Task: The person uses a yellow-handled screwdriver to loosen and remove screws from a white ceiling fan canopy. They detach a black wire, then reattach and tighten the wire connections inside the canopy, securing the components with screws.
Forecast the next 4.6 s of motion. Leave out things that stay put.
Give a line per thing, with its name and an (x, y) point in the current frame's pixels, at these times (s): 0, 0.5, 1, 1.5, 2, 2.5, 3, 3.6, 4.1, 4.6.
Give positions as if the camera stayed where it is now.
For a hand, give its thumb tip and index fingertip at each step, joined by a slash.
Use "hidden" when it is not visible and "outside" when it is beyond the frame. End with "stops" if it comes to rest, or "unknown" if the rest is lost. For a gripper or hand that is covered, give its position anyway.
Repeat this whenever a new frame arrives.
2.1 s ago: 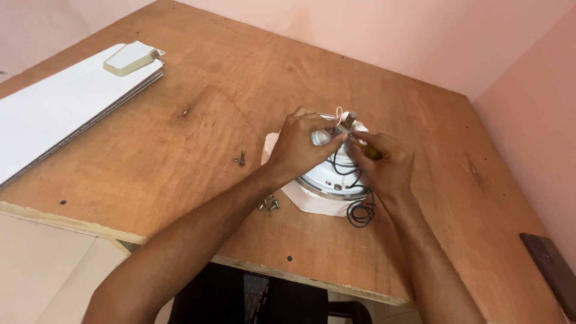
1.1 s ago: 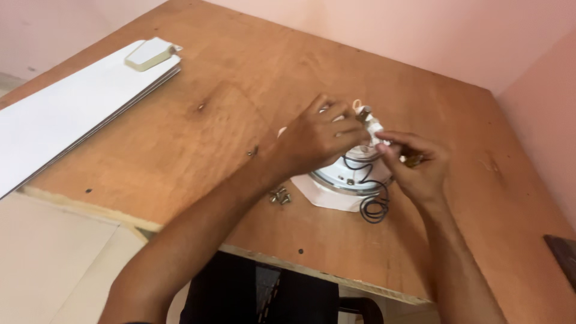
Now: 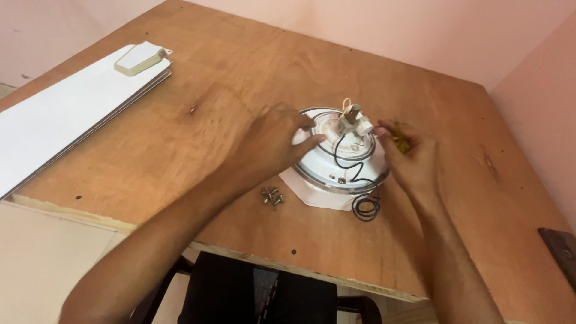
white capacitor with terminal block: (358, 124) (364, 121) (371, 118) (367, 118) (364, 118) (364, 117) (362, 117) (344, 112) (345, 114) (348, 106)
coiled black wire: (362, 190) (362, 190) (363, 187) (352, 186) (347, 187) (343, 186) (360, 191) (387, 142) (384, 142) (381, 139)
left hand: (321, 140)/(309, 128) (348, 127)/(344, 119) (350, 121)/(347, 113) (347, 117)/(346, 107) (343, 115)/(342, 105) (339, 118)/(344, 105) (342, 130)/(348, 114) (338, 127)/(344, 99) (339, 127)/(349, 102) (338, 118)/(351, 94)
right hand: (381, 130)/(380, 124) (377, 133)/(377, 121) (385, 131)/(386, 115) (374, 130)/(382, 116) (368, 134)/(382, 113) (364, 137)/(380, 104) (375, 124)/(374, 113) (366, 132)/(380, 112) (365, 132)/(371, 113) (362, 130)/(373, 110)

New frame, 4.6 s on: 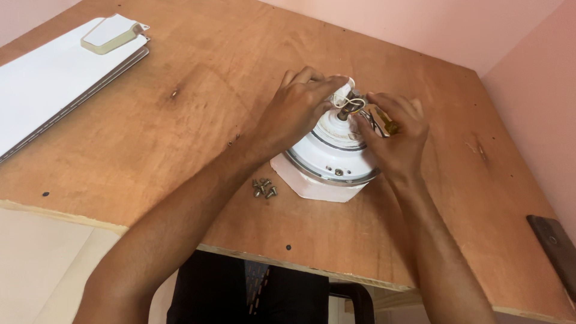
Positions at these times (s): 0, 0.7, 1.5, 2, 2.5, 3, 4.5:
yellow-handled screwdriver: (388, 123) (389, 128) (399, 150) (395, 150) (398, 132) (407, 139) (400, 111)
white capacitor with terminal block: (343, 92) (354, 82) (381, 110) (365, 129) (369, 110) (373, 107) (365, 86)
coiled black wire: (377, 129) (382, 128) (389, 143) (387, 147) (386, 175) stops
left hand: (333, 106)/(346, 79) (337, 95)/(352, 66) (360, 107)/(384, 98) (325, 92)/(349, 73) (348, 113)/(353, 90) (351, 117)/(353, 90) (343, 104)/(361, 71)
right hand: (357, 118)/(370, 97) (360, 115)/(374, 98) (357, 128)/(392, 123) (362, 137)/(377, 118) (378, 118)/(381, 112) (376, 122)/(388, 105) (378, 88)/(381, 76)

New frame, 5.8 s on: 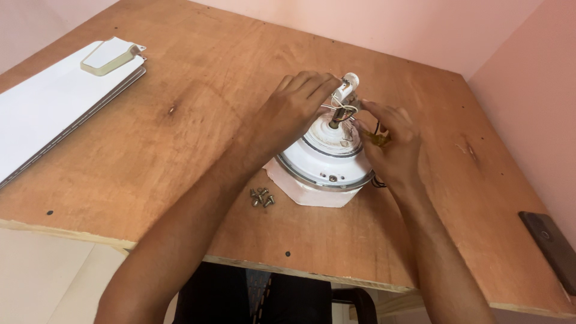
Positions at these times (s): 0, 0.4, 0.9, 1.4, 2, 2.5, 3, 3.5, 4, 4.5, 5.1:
white capacitor with terminal block: (347, 89) (345, 89) (345, 89) (334, 98) (330, 108) (339, 107) (350, 115) (346, 121) stops
left hand: (329, 113)/(339, 81) (323, 105)/(345, 77) (320, 105)/(341, 80) (328, 123)/(333, 92) (326, 131)/(331, 99) (346, 141)/(338, 87) (334, 132)/(346, 97) (324, 128)/(338, 98) (331, 128)/(346, 96) stops
right hand: (355, 125)/(363, 102) (359, 118)/(362, 101) (359, 117)/(364, 99) (358, 118)/(358, 99) (357, 126)/(358, 103) (364, 124)/(362, 109) (354, 130)/(360, 107) (342, 142)/(361, 109) (346, 137)/(358, 108) (345, 139)/(355, 106) (350, 131)/(356, 109)

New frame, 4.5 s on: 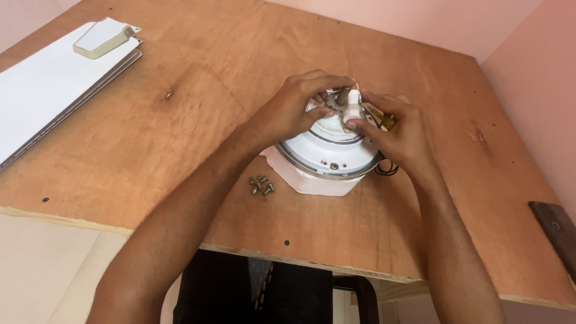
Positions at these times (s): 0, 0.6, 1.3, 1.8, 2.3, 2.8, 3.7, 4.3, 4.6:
yellow-handled screwdriver: (387, 121) (388, 114) (389, 116) (397, 118) (397, 120) (404, 116) (377, 111) (389, 118) (387, 121)
left hand: (333, 113)/(352, 81) (335, 110)/(352, 81) (334, 106)/(350, 81) (328, 117)/(348, 78) (329, 115)/(348, 78) (330, 118)/(344, 84) (338, 123)/(334, 54) (339, 90)/(329, 52) (344, 125)/(344, 69)
right hand: (350, 126)/(361, 91) (355, 118)/(362, 95) (353, 119)/(361, 96) (358, 126)/(369, 98) (362, 114)/(371, 99) (369, 108)/(385, 94) (362, 108)/(361, 86) (359, 113)/(368, 96) (358, 113)/(369, 98)

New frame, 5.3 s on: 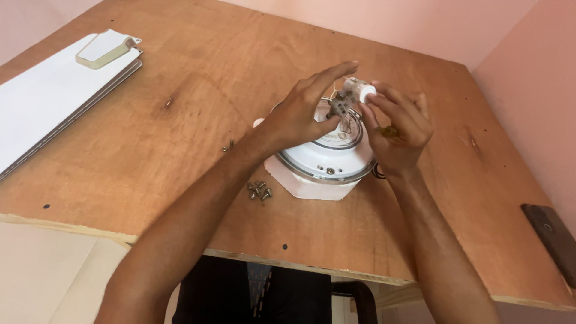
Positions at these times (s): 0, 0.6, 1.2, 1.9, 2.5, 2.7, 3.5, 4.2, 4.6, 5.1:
yellow-handled screwdriver: (389, 131) (391, 122) (376, 123) (367, 135) (359, 134) (359, 134) (360, 133) (358, 131) (357, 120) (369, 107)
white capacitor with terminal block: (358, 91) (350, 84) (318, 83) (306, 94) (307, 99) (306, 97) (314, 106) (315, 110) (311, 105) (313, 114)
left hand: (339, 121)/(355, 62) (335, 106)/(352, 62) (318, 97)/(333, 65) (316, 109)/(326, 72) (309, 121)/(327, 83) (308, 114)/(326, 84) (305, 126)/(341, 87) (308, 135)/(325, 91) (307, 130)/(317, 91) (317, 138)/(329, 82)
right hand: (361, 105)/(372, 95) (372, 100)/(377, 83) (357, 113)/(359, 93) (343, 120)/(353, 90) (342, 119)/(344, 93) (343, 119)/(345, 93) (347, 117)/(349, 93) (347, 117)/(348, 91) (338, 111)/(348, 94) (344, 103)/(342, 90)

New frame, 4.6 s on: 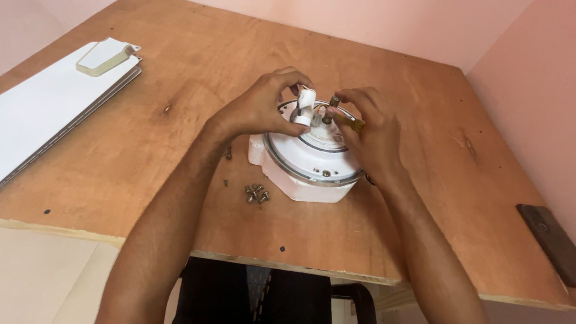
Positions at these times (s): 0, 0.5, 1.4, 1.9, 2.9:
yellow-handled screwdriver: (349, 121) (361, 109) (338, 101) (334, 110) (386, 117)
white capacitor with terminal block: (305, 107) (307, 116) (337, 146) stops
left hand: (301, 131)/(310, 94) (310, 139)/(322, 84) (311, 96)/(318, 87) (320, 104)/(327, 95) (336, 99)/(342, 97)
right hand: (330, 112)/(340, 96) (337, 104)/(335, 92) (345, 105)/(333, 98) (341, 118)/(339, 104) (371, 114)/(369, 101)

